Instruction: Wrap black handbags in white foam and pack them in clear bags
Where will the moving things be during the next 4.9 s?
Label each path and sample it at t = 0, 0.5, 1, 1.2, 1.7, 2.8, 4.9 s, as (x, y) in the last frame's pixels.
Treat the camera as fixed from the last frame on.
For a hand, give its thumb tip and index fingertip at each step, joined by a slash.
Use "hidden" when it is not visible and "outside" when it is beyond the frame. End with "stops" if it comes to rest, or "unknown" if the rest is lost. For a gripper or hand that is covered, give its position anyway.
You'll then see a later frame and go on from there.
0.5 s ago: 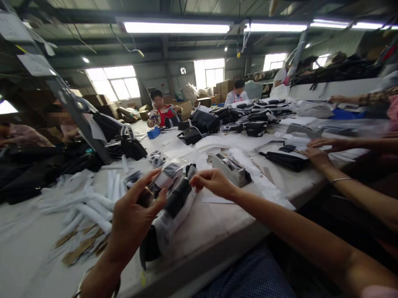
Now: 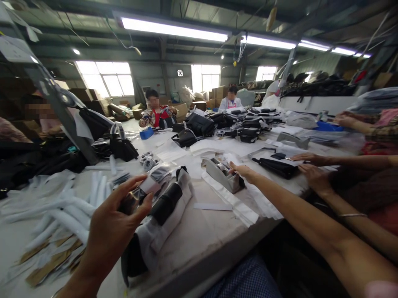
black handbag wrapped in white foam: (159, 222) (160, 222) (160, 221) (154, 229) (157, 233) (156, 233) (142, 223)
piece of clear tape: hidden (242, 180) (202, 185) (167, 197) (161, 203) hidden hidden
left hand: (153, 193)/(144, 177) (152, 192)/(141, 177) (156, 195)/(148, 177) (160, 199)/(150, 177) (158, 205)/(153, 186) (156, 200)/(153, 187) outside/(12, 212)
right hand: (228, 162)/(230, 173) (239, 181)/(241, 186) (206, 190)/(203, 193) (173, 196)/(169, 202) (161, 201)/(161, 208) (167, 194)/(160, 198) (157, 223)/(149, 210)

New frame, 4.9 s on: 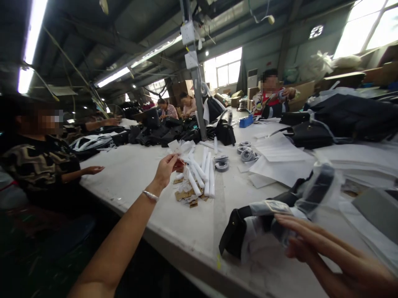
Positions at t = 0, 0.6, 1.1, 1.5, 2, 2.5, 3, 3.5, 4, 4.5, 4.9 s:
black handbag wrapped in white foam: (264, 225) (259, 245) stops
brown paper hang tag with string: (178, 164) (252, 192) (297, 248) (350, 248) (346, 250) (354, 276) (367, 271) (389, 294) (373, 294) outside (350, 267)
left hand: (180, 155)/(182, 159) (267, 174)/(259, 173) (308, 192)/(297, 164) (339, 196)/(329, 168) (355, 179)/(333, 157) (302, 185)/(293, 171) (356, 264)/(337, 234) (335, 217)/(323, 223) (357, 272)/(326, 245) (378, 222)/(378, 224) (391, 221)/(385, 220)
right hand: (288, 242)/(278, 218) (257, 221)/(253, 186) (312, 230)/(311, 187) (331, 219)/(306, 202) (333, 252)/(328, 197) (368, 261)/(339, 247) (380, 253)/(342, 230) (383, 261)/(334, 216) (372, 267)/(328, 221) (333, 271)/(296, 219) (324, 258)/(354, 205)

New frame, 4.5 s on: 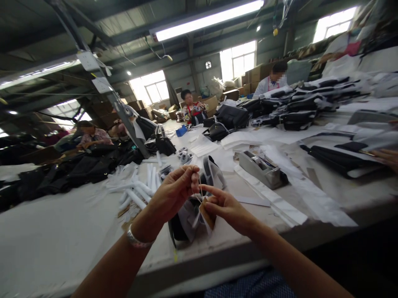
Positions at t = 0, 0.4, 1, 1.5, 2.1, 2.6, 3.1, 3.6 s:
brown paper hang tag with string: (208, 214) (199, 196) (205, 221) (210, 236) (188, 207) (189, 206) (187, 209) (177, 193)
left hand: (194, 170)/(199, 171) (198, 168)/(203, 168) (186, 184)/(189, 186) (182, 187)/(186, 191) (180, 197)/(185, 194) (185, 199)/(185, 198) (163, 188)/(167, 186) (166, 191)/(175, 185)
right hand: (204, 203)/(196, 187) (196, 198)/(201, 167) (207, 190)/(196, 196) (196, 208)/(193, 209) (187, 199)/(183, 205) (187, 197)/(182, 199) (187, 205)/(183, 199) (179, 191)/(175, 191)

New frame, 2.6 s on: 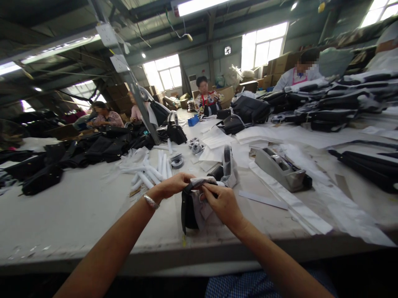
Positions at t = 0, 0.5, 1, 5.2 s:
black handbag wrapped in white foam: (200, 203) (289, 116) stops
brown paper hang tag with string: (204, 197) (204, 200) (195, 183) hidden
left hand: (201, 189)/(200, 189) (181, 176)/(183, 174) (184, 179)/(192, 175) (230, 156)/(236, 157)
right hand: (203, 188)/(197, 189) (206, 196)/(200, 189) (197, 181)/(192, 180) (231, 80)/(236, 82)

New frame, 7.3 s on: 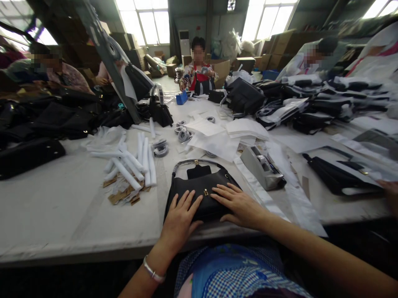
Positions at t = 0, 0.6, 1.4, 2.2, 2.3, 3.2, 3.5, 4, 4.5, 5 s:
white foam sheet: (215, 146) (215, 146) (214, 142) (200, 189) (201, 190) (202, 197) (205, 189) stops
left hand: (200, 219)/(203, 197) (204, 225)/(212, 210) (203, 215)/(213, 204) (205, 220)/(210, 208) (206, 220)/(211, 210) (203, 228)/(209, 216) (209, 200)/(211, 188) (203, 202)/(203, 189) (204, 203)/(203, 188) (206, 212)/(208, 197)
right hand: (222, 217)/(211, 195) (220, 223)/(211, 204) (221, 153)/(214, 145) (205, 200)/(207, 194) (205, 207)/(198, 188) (208, 211)/(199, 194) (208, 210)/(200, 192) (210, 206)/(206, 199) (211, 207)/(207, 204) (213, 206)/(204, 199)

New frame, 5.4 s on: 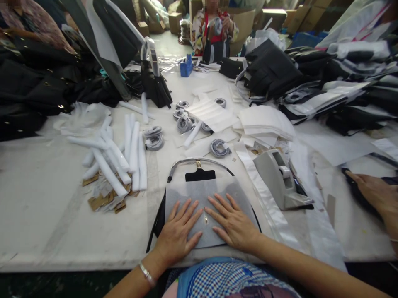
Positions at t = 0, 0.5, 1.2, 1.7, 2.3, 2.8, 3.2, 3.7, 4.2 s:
black handbag with gold clasp: (202, 214) (202, 214) (201, 198) (201, 203) (203, 215) (203, 214) (202, 218) (201, 219) (199, 221)
white foam sheet: (205, 211) (203, 187) (200, 180) (201, 182) (213, 202) (217, 232) (220, 261) stops
left hand: (199, 233)/(203, 211) (192, 220)/(197, 209) (194, 201)/(190, 198) (196, 198)/(191, 192) (204, 235)/(210, 210) (205, 236)/(210, 212) (205, 237)/(207, 217) (198, 241)/(212, 238) (206, 253)/(216, 241)
right hand: (215, 228)/(205, 209) (224, 213)/(215, 199) (214, 194)/(216, 195) (209, 193)/(217, 196) (211, 194)/(218, 196) (199, 168)/(196, 163) (217, 218)/(200, 218) (213, 220)/(198, 218) (207, 221)/(204, 220)

